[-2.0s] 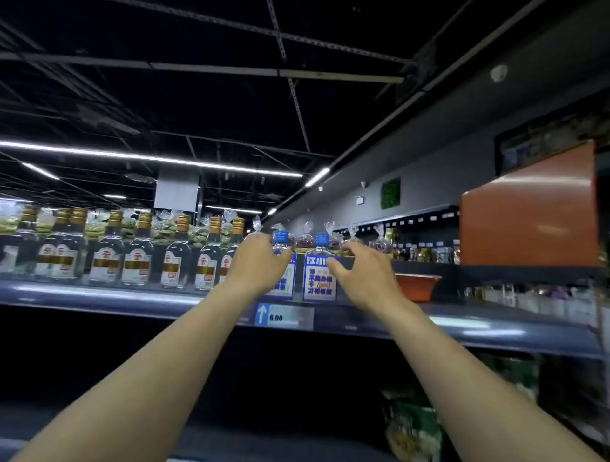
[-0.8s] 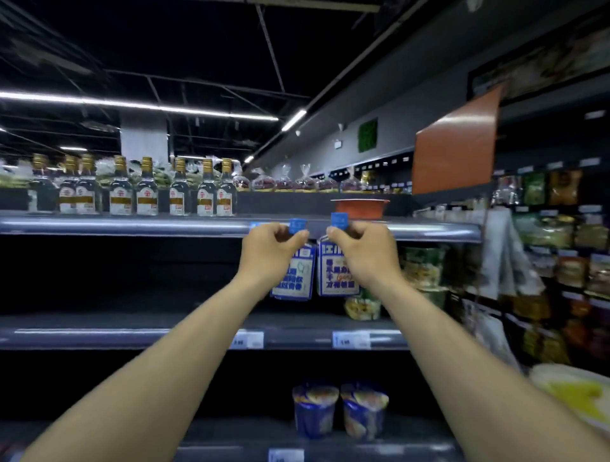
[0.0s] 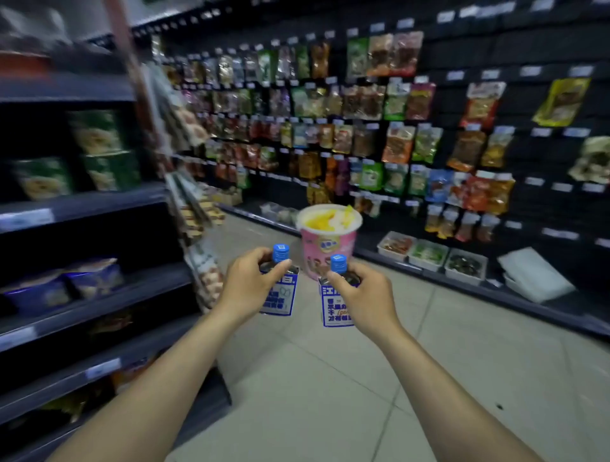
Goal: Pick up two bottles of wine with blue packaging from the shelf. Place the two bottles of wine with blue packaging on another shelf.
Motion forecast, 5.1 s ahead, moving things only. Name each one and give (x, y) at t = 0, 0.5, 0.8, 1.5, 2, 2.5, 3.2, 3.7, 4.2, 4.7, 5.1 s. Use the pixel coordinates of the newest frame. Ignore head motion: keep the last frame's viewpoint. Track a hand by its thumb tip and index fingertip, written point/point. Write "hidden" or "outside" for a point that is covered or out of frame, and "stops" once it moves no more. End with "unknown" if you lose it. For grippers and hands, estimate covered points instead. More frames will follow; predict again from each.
blue-capped flat liquor bottle with blue label: (280, 286) (490, 279) (587, 262) outside outside outside outside outside outside outside outside
blue-capped flat liquor bottle with blue label: (336, 297) (538, 289) outside outside outside outside outside outside outside outside outside
left hand: (286, 263)/(283, 259) (496, 265)/(494, 264) (593, 251)/(590, 248) outside outside outside outside outside outside outside outside
right hand: (328, 275)/(329, 275) (533, 272)/(530, 274) outside outside outside outside outside outside outside outside outside

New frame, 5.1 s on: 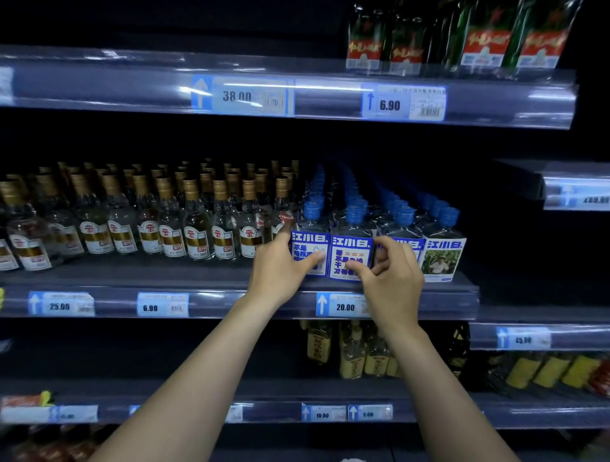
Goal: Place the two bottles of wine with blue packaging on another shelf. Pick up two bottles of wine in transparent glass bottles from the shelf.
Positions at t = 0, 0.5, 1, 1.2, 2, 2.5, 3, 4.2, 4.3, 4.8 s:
left hand: (322, 251)/(302, 242) (326, 248)/(293, 214) (282, 299)/(270, 280) (185, 393)/(173, 365) unknown
right hand: (347, 265)/(372, 242) (349, 265)/(372, 243) (338, 297)/(350, 280) (222, 371)/(235, 353) unknown

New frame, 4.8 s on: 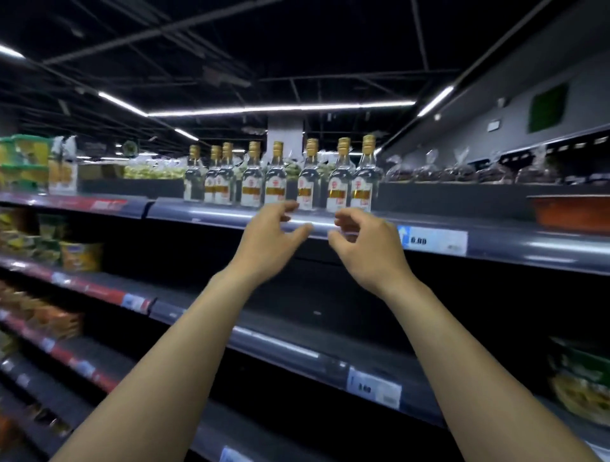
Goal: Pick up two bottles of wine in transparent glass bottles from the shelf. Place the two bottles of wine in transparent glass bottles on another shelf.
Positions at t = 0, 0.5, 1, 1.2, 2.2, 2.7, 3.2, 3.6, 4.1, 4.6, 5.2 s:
left hand: (310, 224)/(297, 203) (352, 163)/(332, 148) (354, 167)/(341, 157) (358, 160)/(346, 151) unknown
right hand: (330, 232)/(333, 217) (355, 170)/(367, 161) (354, 165)/(373, 179) (360, 161)/(377, 179) unknown

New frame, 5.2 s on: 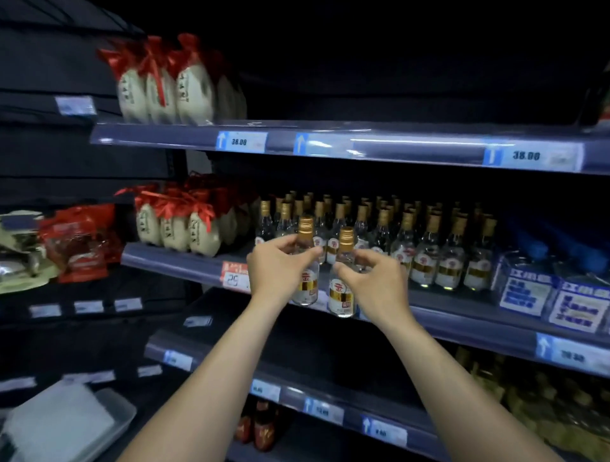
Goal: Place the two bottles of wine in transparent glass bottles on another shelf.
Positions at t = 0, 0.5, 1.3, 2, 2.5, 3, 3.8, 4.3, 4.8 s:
clear glass bottle with gold cap: (305, 269) (310, 250) (306, 245) (306, 245) (306, 245) (306, 245) (306, 245) (306, 245) hidden
clear glass bottle with gold cap: (343, 279) (332, 251) (326, 247) (326, 247) (326, 247) (326, 247) (326, 247) (326, 247) hidden
left hand: (321, 248)/(311, 243) (321, 231)/(303, 223) (313, 265)/(296, 250) (298, 261)/(292, 252) (460, 286)/(440, 267) (578, 294)/(503, 256) (579, 302)/(515, 260) (507, 394)/(489, 363) outside
right hand: (334, 262)/(348, 251) (326, 236)/(343, 230) (322, 257)/(338, 242) (326, 258)/(342, 237) (480, 288)/(486, 281) (579, 304)/(609, 312) (591, 308)/(608, 311) (527, 380)/(530, 357) outside

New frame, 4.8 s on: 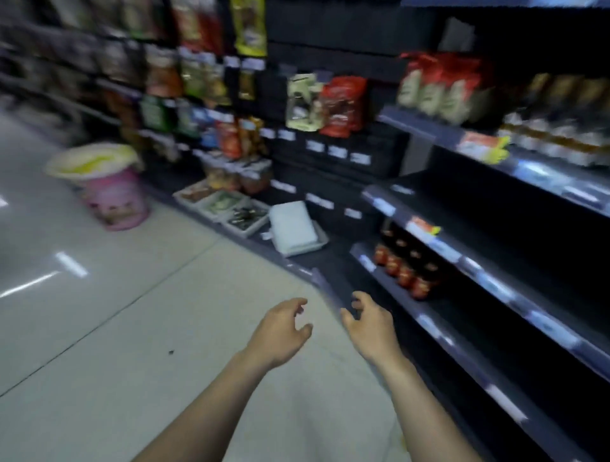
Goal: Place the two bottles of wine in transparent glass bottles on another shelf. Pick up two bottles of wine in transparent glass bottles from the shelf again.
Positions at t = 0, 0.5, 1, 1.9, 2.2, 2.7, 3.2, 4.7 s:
left hand: (310, 328)/(304, 305) (12, 395)/outside outside outside unknown
right hand: (341, 313)/(351, 299) (55, 367)/(76, 342) outside outside outside unknown

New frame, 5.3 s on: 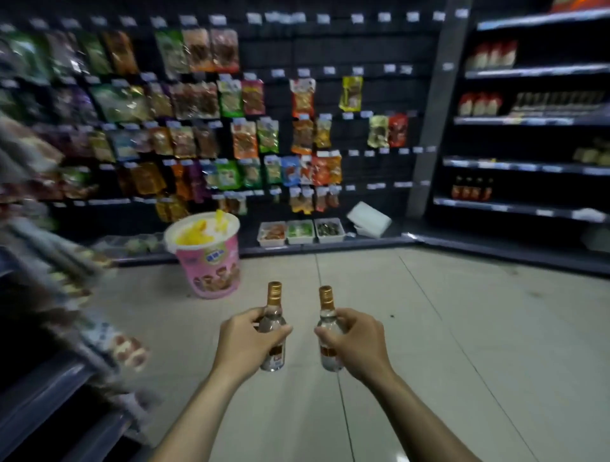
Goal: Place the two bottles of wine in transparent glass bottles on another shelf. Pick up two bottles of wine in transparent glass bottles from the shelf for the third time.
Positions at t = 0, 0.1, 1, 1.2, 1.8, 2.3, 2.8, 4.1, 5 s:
clear glass bottle with gold cap: (274, 333) (308, 313) (466, 203) (489, 185) (537, 154) (554, 129) (557, 100) (554, 105) hidden
clear glass bottle with gold cap: (329, 334) (357, 314) (496, 207) (517, 193) (556, 155) (566, 132) (570, 101) (561, 106) hidden
left hand: (292, 331)/(281, 319) (325, 311)/(315, 299) (476, 202)/(471, 198) (498, 185)/(494, 180) (545, 154)/(538, 151) (561, 129)/(556, 127) (564, 97)/(555, 98) (553, 110)/(547, 108) (538, 209)/(537, 215)
right hand: (316, 329)/(323, 322) (345, 309)/(351, 303) (490, 205)/(494, 201) (511, 190)/(514, 190) (549, 156)/(554, 151) (561, 131)/(564, 129) (567, 98)/(573, 95) (561, 110)/(566, 104) (535, 205)/(527, 209)

